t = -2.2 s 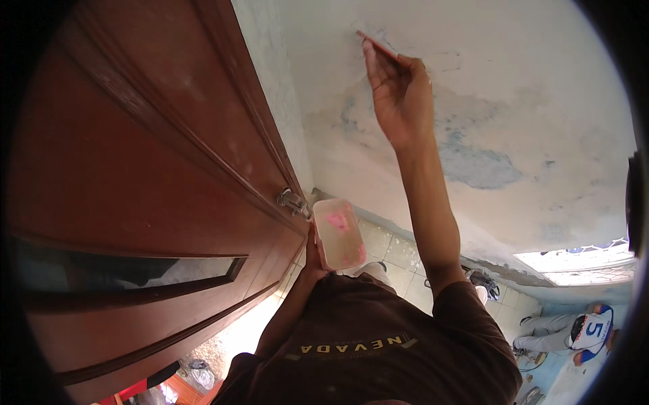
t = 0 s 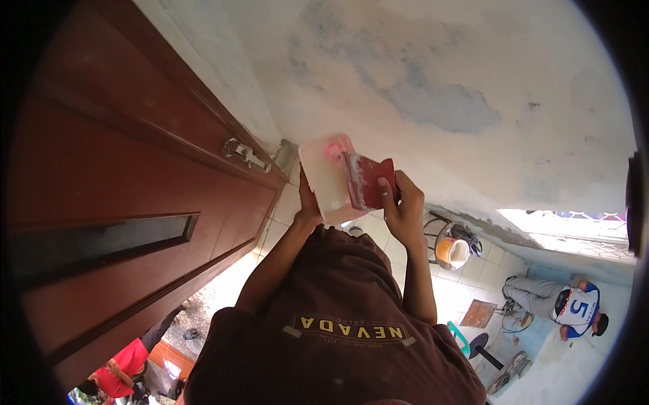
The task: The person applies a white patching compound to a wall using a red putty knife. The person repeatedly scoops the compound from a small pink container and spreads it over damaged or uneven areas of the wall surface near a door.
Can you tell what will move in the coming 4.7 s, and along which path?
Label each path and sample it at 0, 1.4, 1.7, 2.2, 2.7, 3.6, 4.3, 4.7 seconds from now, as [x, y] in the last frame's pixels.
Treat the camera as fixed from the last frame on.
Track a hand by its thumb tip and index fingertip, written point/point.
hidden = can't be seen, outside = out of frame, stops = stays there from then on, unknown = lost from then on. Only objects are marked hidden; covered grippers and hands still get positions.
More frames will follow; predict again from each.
red putty knife: [369, 181] [460, 232] [477, 212] [449, 194] [336, 79] [321, 77] [327, 53] hidden
small pink plastic container: [333, 179] [402, 216] [390, 217] [337, 198] [298, 182] [300, 182] [304, 187] [297, 194]
left hand: [302, 164]/[334, 155] [386, 206]/[405, 201] [376, 208]/[393, 201] [313, 195]/[334, 185] [276, 162]/[305, 165] [282, 162]/[308, 166] [287, 167]/[313, 173] [278, 171]/[308, 178]
right hand: [380, 181]/[385, 183] [471, 225]/[461, 216] [479, 224]/[467, 208] [447, 198]/[440, 199] [347, 90]/[347, 83] [340, 82]/[332, 76] [354, 53]/[342, 46] outside

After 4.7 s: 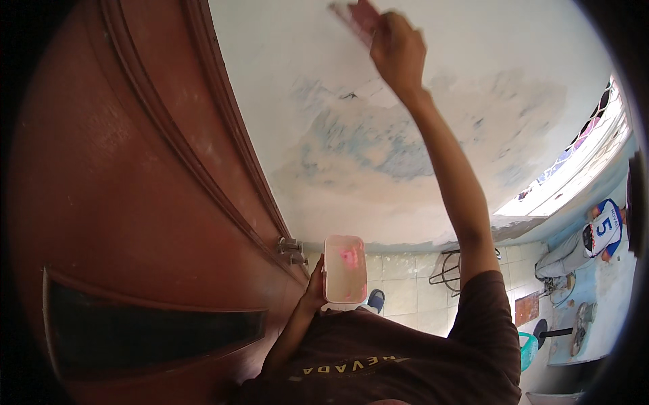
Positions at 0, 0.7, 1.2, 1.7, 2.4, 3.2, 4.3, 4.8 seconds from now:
red putty knife: [359, 20] [358, 71] [408, 20] [318, 124] [308, 123] [336, 58] [339, 99] [345, 135]
right hand: [374, 39]/[371, 36] [371, 82]/[376, 83] [414, 43]/[412, 34] [334, 128]/[329, 126] [326, 124]/[322, 122] [348, 73]/[344, 68] [350, 106]/[349, 103] [356, 133]/[354, 131]

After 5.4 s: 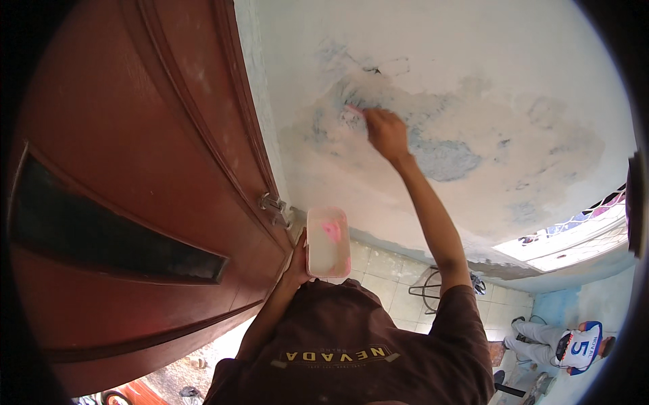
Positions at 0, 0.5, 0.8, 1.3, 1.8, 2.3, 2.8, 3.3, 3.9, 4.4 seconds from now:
red putty knife: [355, 111] [376, 117] [443, 56] [406, 71] [332, 149] [313, 106] [349, 43] [309, 107] [312, 130] [316, 127]
small pink plastic container: [329, 243] [333, 245] [339, 250] [335, 251] [324, 252] [315, 247] stops
left hand: [304, 230]/[329, 229] [314, 231]/[336, 232] [317, 234]/[341, 236] [316, 238]/[337, 236] [298, 240]/[322, 236] [289, 238]/[313, 234] [287, 237]/[312, 233] [287, 239]/[311, 236] [287, 242]/[305, 236] [292, 241]/[311, 234]
right hand: [373, 116]/[370, 112] [397, 118]/[393, 112] [455, 72]/[454, 63] [423, 82]/[419, 75] [336, 152]/[329, 145] [325, 112]/[322, 109] [352, 56]/[350, 52] [324, 113]/[318, 109] [324, 134]/[316, 125] [323, 130]/[324, 127]

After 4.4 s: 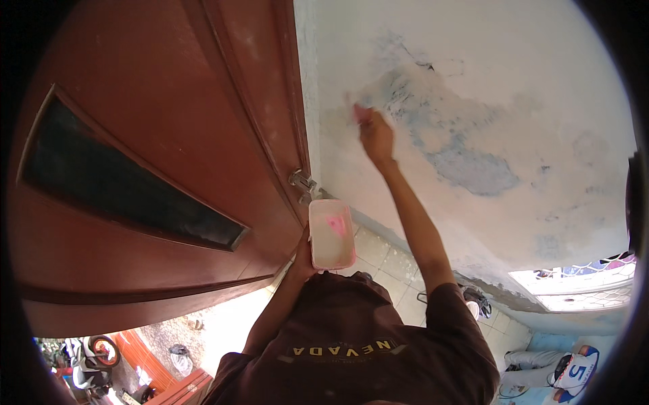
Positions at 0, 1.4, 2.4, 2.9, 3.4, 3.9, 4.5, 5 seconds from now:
red putty knife: [360, 113] [480, 103] [371, 140] [442, 135] [366, 182] [460, 123] [386, 139] [358, 160]
small pink plastic container: [333, 235] [346, 232] [333, 235] [336, 236] [327, 240] [330, 242] [333, 238] [318, 234]
left hand: [315, 223]/[335, 219] [328, 216]/[351, 217] [314, 221]/[335, 219] [312, 223]/[336, 223] [307, 228]/[328, 226] [310, 230]/[332, 227] [311, 223]/[334, 223] [298, 220]/[319, 218]
right hand: [366, 118]/[368, 114] [478, 118]/[480, 115] [383, 143]/[384, 143] [439, 145]/[441, 149] [380, 176]/[376, 174] [471, 140]/[459, 126] [396, 138]/[390, 138] [371, 155]/[365, 154]

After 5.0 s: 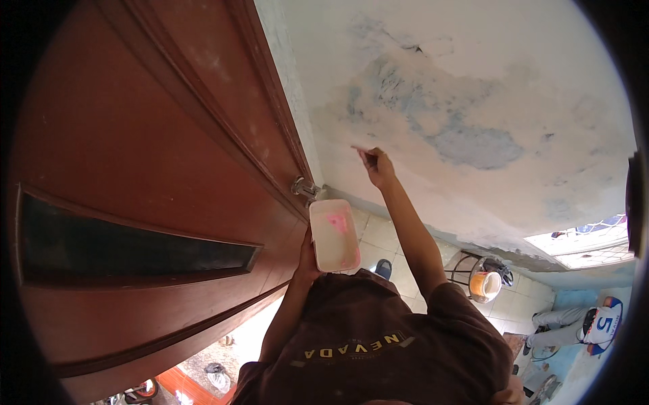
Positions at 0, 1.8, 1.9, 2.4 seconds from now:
red putty knife: [363, 154] [440, 48] [449, 37] [408, 69]
small pink plastic container: [335, 236] [355, 231] [356, 232] [357, 238]
left hand: [312, 225]/[334, 219] [338, 218]/[361, 219] stops
right hand: [376, 146]/[370, 146] [468, 58]/[451, 47] [479, 46]/[461, 34] [426, 73]/[416, 70]

